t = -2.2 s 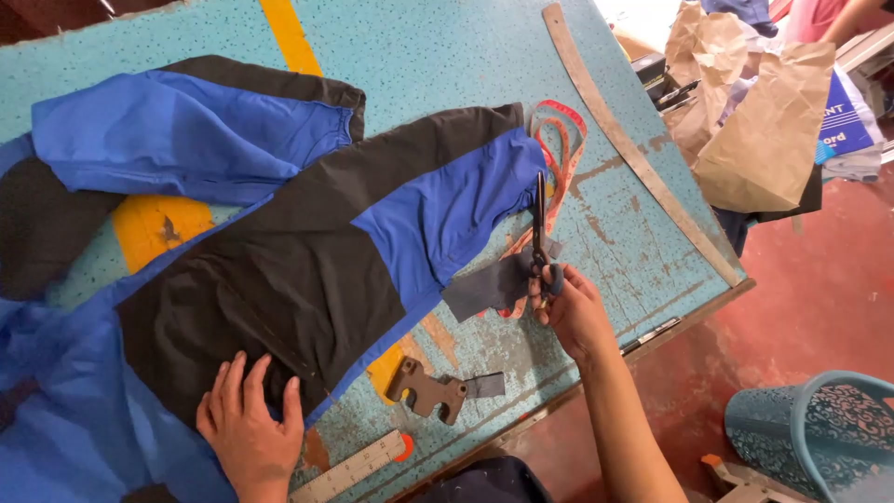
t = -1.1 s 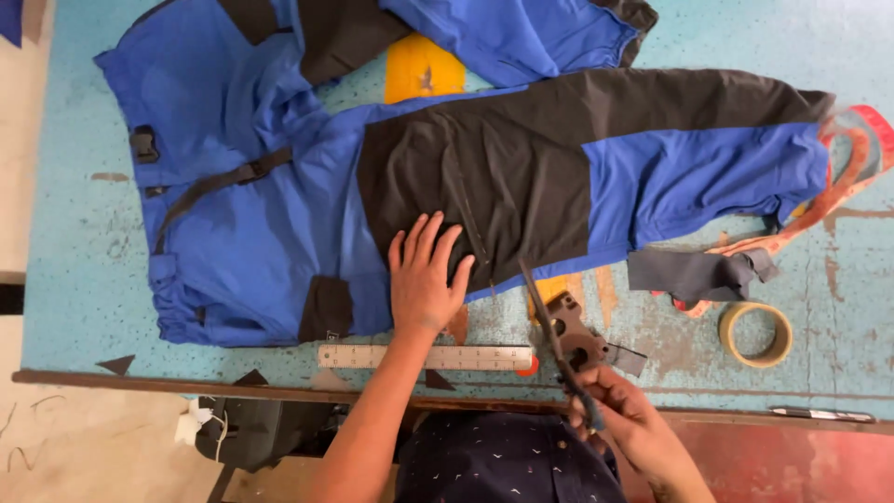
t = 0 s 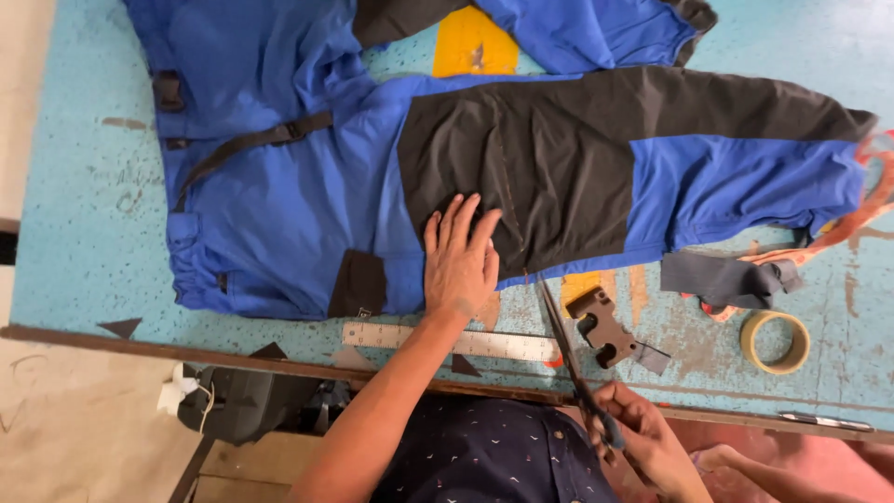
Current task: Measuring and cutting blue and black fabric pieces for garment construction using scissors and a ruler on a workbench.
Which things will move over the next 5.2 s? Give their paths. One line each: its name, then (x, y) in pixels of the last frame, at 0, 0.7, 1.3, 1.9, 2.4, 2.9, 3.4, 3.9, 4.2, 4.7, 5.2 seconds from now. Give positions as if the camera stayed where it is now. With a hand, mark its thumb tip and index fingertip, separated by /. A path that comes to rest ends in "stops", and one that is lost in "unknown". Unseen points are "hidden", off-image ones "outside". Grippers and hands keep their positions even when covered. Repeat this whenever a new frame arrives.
large dark scissors: (577, 374) (545, 350) (536, 340) (536, 339) (535, 337) (534, 337) (538, 338) (533, 318) (527, 292) (523, 270) (522, 256)
left hand: (485, 243)/(497, 215) (495, 245)/(503, 211) (493, 248)/(500, 212) (493, 249)/(501, 211) (493, 248)/(500, 211) (492, 249)/(498, 210) (489, 247)/(497, 208) (490, 247)/(495, 207) (490, 246)/(495, 202) (485, 157)/(483, 121) (482, 155)/(481, 123)
right hand: (597, 412)/(591, 418) (550, 387)/(551, 388) (545, 375)/(535, 370) (544, 378)/(535, 368) (542, 371)/(533, 366) (543, 376)/(534, 366) (543, 377)/(535, 367) (540, 357)/(536, 352) (528, 326)/(522, 324) (526, 303)/(522, 303) (527, 284)/(518, 286)

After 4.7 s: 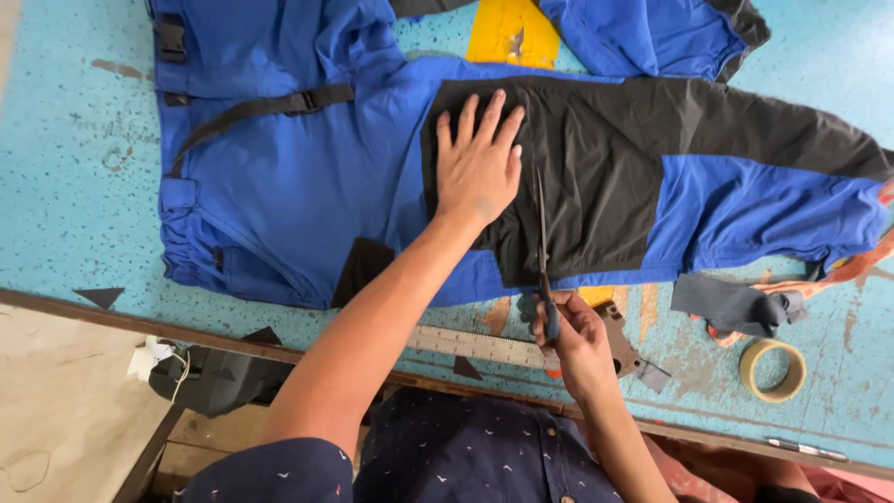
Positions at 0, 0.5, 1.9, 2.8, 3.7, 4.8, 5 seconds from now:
large dark scissors: (543, 272) (543, 258) (541, 211) (546, 167) (542, 140) (541, 106) (541, 104)
left hand: (517, 149)/(519, 110) (515, 146)/(517, 111) (493, 131)/(485, 135) (496, 129)/(491, 103) stops
right hand: (544, 308)/(538, 307) (545, 287)/(536, 288) (545, 249)/(539, 251) (542, 199)/(539, 205) (539, 175)/(537, 181) (535, 139)/(537, 151) (537, 139)/(538, 148)

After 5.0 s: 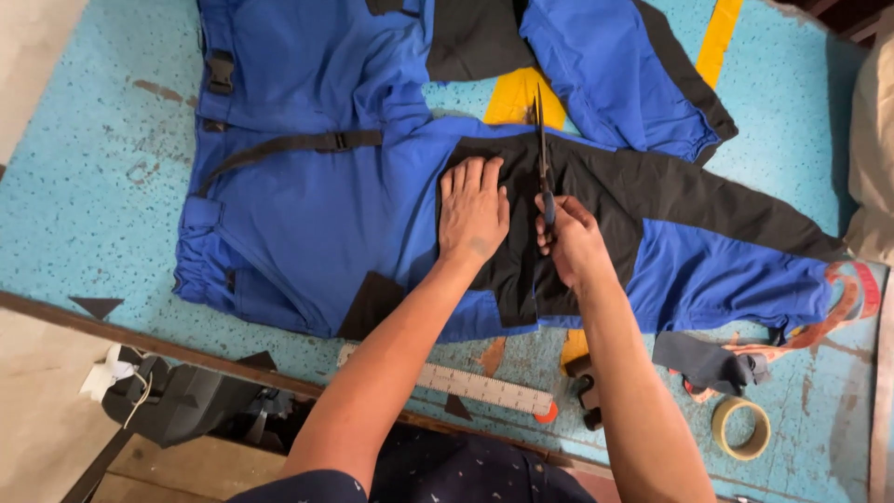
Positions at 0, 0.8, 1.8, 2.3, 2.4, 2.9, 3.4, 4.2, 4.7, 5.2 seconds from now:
large dark scissors: (543, 170) (776, 375) (828, 431) (828, 431) (828, 431) (828, 431) (828, 431) hidden hidden hidden
blue and black pants: (408, 182) (408, 182) (408, 182) (408, 182) (408, 182) (427, 153) (344, 100) (295, 151) (301, 142) (293, 151)
blue and black pant leg offcut: hidden (704, 261) (737, 256) (746, 282) (744, 277) (846, 291) (800, 272) stops
left hand: (502, 188)/(500, 163) (543, 200)/(525, 170) (651, 291)/(656, 256) (700, 339)/(705, 312) (647, 321)/(655, 297) (503, 314)/(494, 262) (329, 254)/(322, 223) (343, 107)/(333, 57) (413, 70)/(408, 53) (428, 14)/outside
right hand: (538, 200)/(537, 208) (766, 407)/(765, 397) (774, 299)/(771, 289) (713, 280)/(759, 249) (725, 277)/(762, 251) (762, 250)/(792, 212) (596, 254)/(605, 235) (653, 322)/(664, 305) unknown

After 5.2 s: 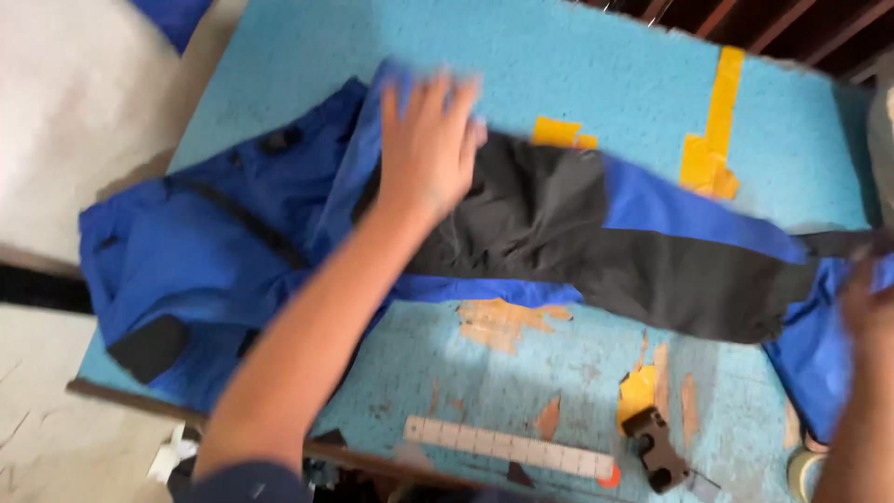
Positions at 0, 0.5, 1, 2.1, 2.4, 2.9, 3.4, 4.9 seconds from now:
blue and black pants: (363, 245) (381, 234) (404, 262) stops
straight metal ruler: (510, 447) (510, 447) (510, 447) (510, 447) (510, 447) (510, 447) (510, 447) (470, 406)
left hand: (473, 122)/(471, 78) (469, 235)/(454, 189) (534, 277)/(492, 220) (538, 229)/(528, 188) (527, 244)/(517, 212) (525, 213)/(508, 167) (524, 337)/(518, 270) (465, 404)/(467, 397)

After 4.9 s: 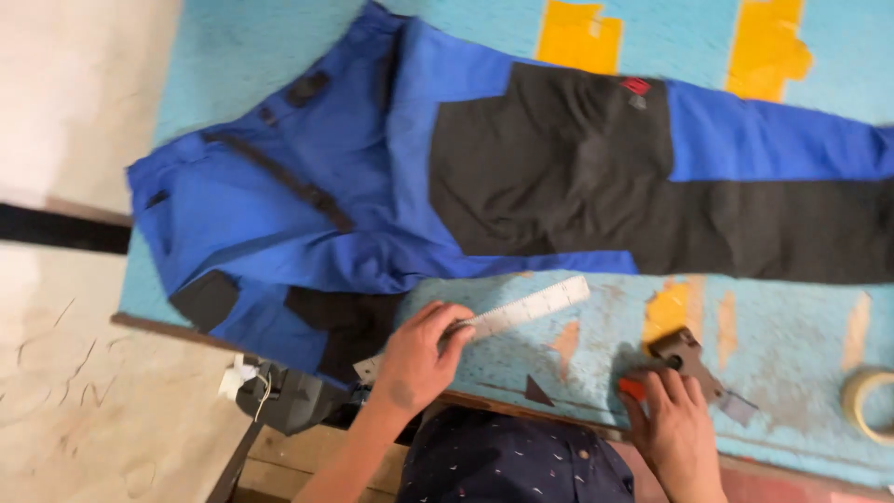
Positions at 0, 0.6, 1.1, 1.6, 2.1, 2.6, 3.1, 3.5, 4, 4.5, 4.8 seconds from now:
blue and black pants: (405, 189) (405, 189) (391, 162) (426, 145) stops
straight metal ruler: (475, 328) (340, 362) (281, 344) (293, 320) (324, 282) (323, 283) (324, 282) (317, 213) outside outside outside
orange tailor's chalk: (631, 388) hidden hidden hidden hidden hidden hidden hidden hidden hidden (586, 171)
left hand: (469, 327)/(473, 320) (349, 368)/(347, 355) (292, 335)/(288, 330) (312, 310)/(318, 299) (348, 278)/(353, 273) (347, 282)/(351, 272) (346, 280)/(351, 270) (327, 209)/(341, 190) outside outside outside
right hand: (626, 394)/(633, 381) (557, 342)/(549, 327) (409, 237)/(389, 220) (445, 330)/(425, 308) (438, 331)/(424, 312) (438, 332)/(424, 313) (438, 331)/(428, 312) (457, 321)/(448, 296) (544, 175)/(555, 135) (550, 184)/(563, 144) (557, 191)/(565, 149)

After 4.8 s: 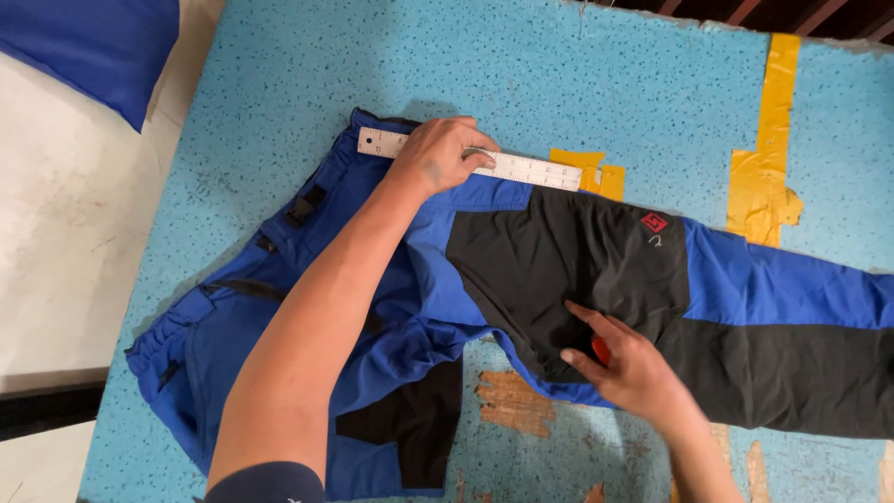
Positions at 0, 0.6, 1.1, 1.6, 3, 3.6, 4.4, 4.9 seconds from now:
straight metal ruler: (469, 159) (455, 165) (309, 493) (315, 484) (316, 477) (330, 476) (464, 142) (463, 143)
orange tailor's chalk: (601, 349) (590, 280) (591, 444) (588, 457) (587, 456) (582, 463) (592, 414) (599, 384)
left hand: (490, 161)/(496, 151) (472, 160)/(467, 168) (329, 479)/(343, 464) (338, 477)/(349, 462) (337, 472)/(346, 460) (341, 468)/(346, 456) (489, 142)/(492, 137) (488, 145)/(491, 139)
right hand: (568, 353)/(570, 303) (591, 280)/(581, 260) (590, 444)/(582, 425) (580, 444)/(566, 430) (581, 443)/(572, 444) (575, 458)/(576, 465) (579, 438)/(569, 421) (591, 381)/(586, 357)

